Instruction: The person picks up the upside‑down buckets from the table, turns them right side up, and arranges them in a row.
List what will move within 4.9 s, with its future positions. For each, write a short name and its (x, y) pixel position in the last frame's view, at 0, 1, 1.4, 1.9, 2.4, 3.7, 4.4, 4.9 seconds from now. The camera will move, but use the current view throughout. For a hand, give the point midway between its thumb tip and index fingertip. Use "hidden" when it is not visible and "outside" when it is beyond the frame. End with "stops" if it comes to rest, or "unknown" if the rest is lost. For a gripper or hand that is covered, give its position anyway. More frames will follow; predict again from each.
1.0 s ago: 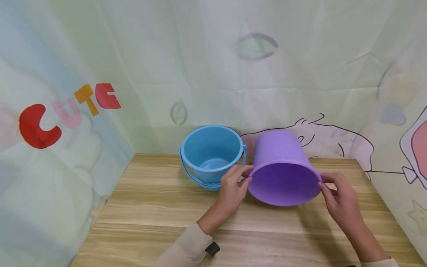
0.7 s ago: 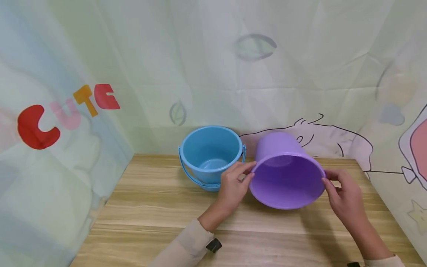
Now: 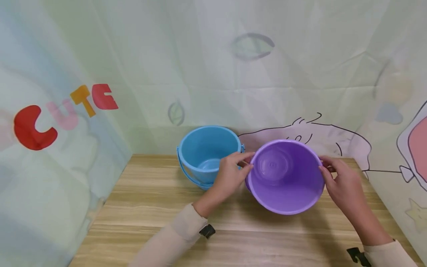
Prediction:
purple plastic bucket: (285, 176) (285, 171) (286, 172) (286, 171) (285, 171) (285, 165) (284, 161) (284, 161)
left hand: (245, 159) (247, 150) (248, 148) (247, 148) (252, 152) (250, 154) (250, 149) (250, 149)
right hand: (308, 163) (304, 150) (303, 150) (302, 150) (307, 155) (302, 162) (302, 156) (302, 156)

